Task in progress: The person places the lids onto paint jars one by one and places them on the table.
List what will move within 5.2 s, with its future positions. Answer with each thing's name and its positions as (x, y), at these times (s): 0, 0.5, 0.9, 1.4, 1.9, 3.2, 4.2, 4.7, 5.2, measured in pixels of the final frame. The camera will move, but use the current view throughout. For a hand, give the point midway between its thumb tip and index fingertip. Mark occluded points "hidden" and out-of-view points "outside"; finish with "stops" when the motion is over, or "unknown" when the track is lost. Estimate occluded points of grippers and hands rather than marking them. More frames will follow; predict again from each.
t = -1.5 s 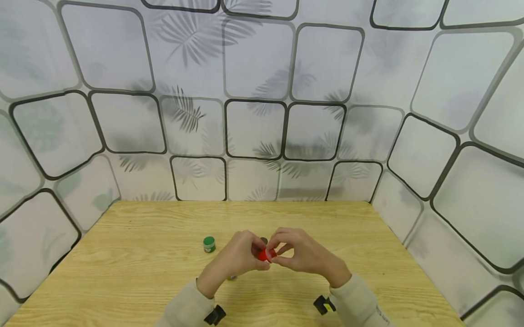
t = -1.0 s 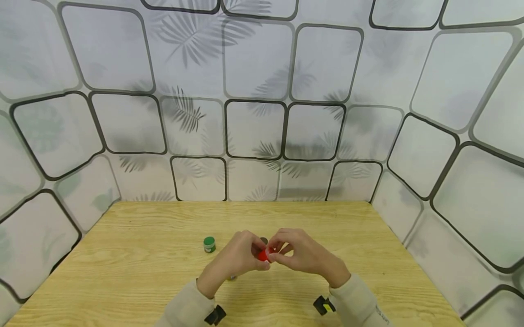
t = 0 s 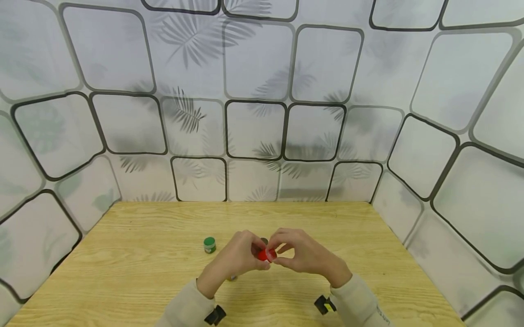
red paint jar: (262, 255) (262, 255) (262, 255) (262, 254) (262, 253) (262, 254) (268, 260) (270, 265) (270, 267)
right hand: (268, 257) (268, 255) (268, 255) (268, 254) (267, 256) (268, 256) (287, 239) stops

